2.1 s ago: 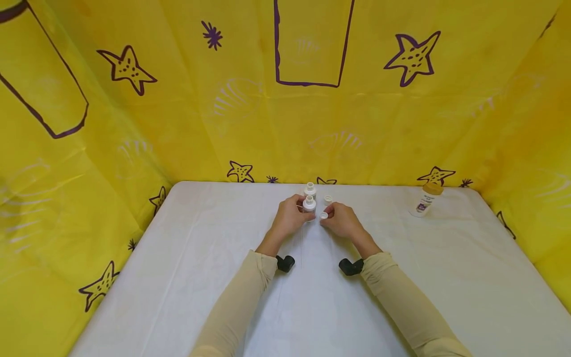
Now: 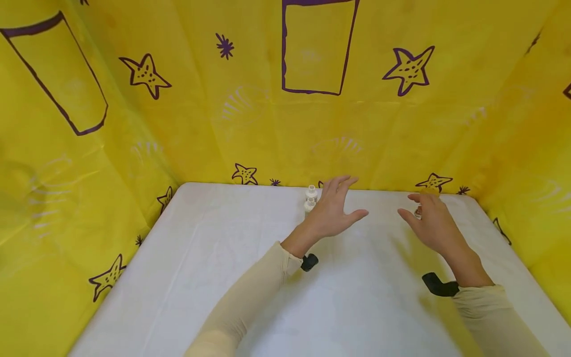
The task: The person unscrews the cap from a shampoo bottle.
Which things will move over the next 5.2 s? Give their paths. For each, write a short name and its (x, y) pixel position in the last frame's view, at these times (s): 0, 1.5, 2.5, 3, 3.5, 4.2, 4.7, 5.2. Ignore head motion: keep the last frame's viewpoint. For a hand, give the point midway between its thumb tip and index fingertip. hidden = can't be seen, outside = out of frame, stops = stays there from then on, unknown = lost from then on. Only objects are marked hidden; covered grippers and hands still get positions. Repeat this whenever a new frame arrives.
white labeled shampoo bottle: (418, 213) (422, 208) (418, 209) (414, 208) (403, 207) (386, 210) (369, 214) (352, 213)
yellow shampoo cap: (431, 191) (431, 193) (429, 197) (421, 197) (409, 196) (401, 200) (384, 203) (366, 201)
left hand: (361, 196) (412, 202) (424, 207) (421, 213) (410, 214) (388, 220) (370, 225) (353, 224)
right hand: (404, 205) (432, 192) (425, 199) (418, 199) (408, 197) (391, 202) (373, 203) (355, 201)

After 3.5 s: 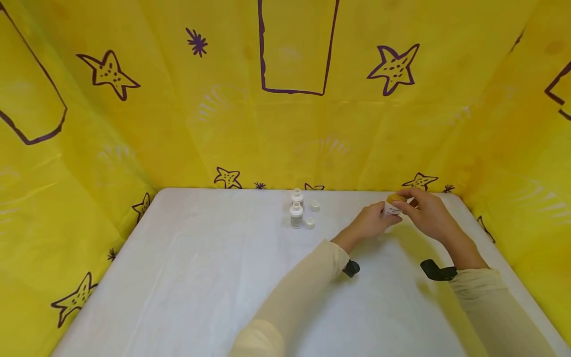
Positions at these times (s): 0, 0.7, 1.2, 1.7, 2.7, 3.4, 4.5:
white labeled shampoo bottle: (390, 209) (373, 213) (356, 218) (339, 219) (319, 217) (317, 221) (314, 221)
yellow shampoo cap: (396, 199) (388, 203) (371, 207) (352, 206) (330, 206) (328, 212) (323, 208)
left hand: (396, 217) (375, 223) (356, 229) (339, 229) (324, 227) (320, 236) (315, 235)
right hand: (394, 199) (378, 206) (359, 207) (341, 206) (321, 207) (320, 216) (324, 210)

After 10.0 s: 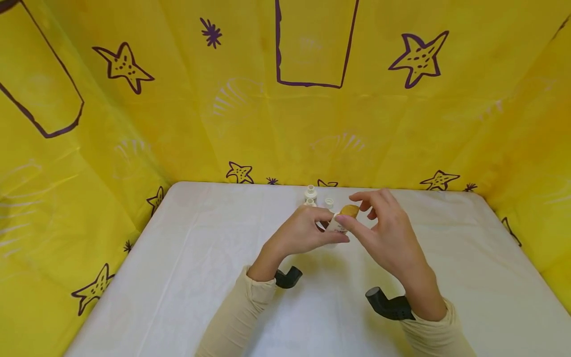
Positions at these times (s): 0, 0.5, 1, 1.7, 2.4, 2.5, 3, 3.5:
white labeled shampoo bottle: (335, 225) (335, 225) (338, 226) (334, 220) (311, 208) (310, 210) (306, 223) (307, 226)
yellow shampoo cap: (349, 212) (347, 212) (349, 211) (353, 206) (343, 205) (340, 208) (326, 227) (324, 236)
left hand: (337, 240) (336, 241) (332, 240) (337, 232) (316, 213) (314, 215) (309, 227) (310, 230)
right hand: (342, 212) (342, 212) (343, 209) (346, 208) (342, 207) (338, 211) (324, 230) (323, 239)

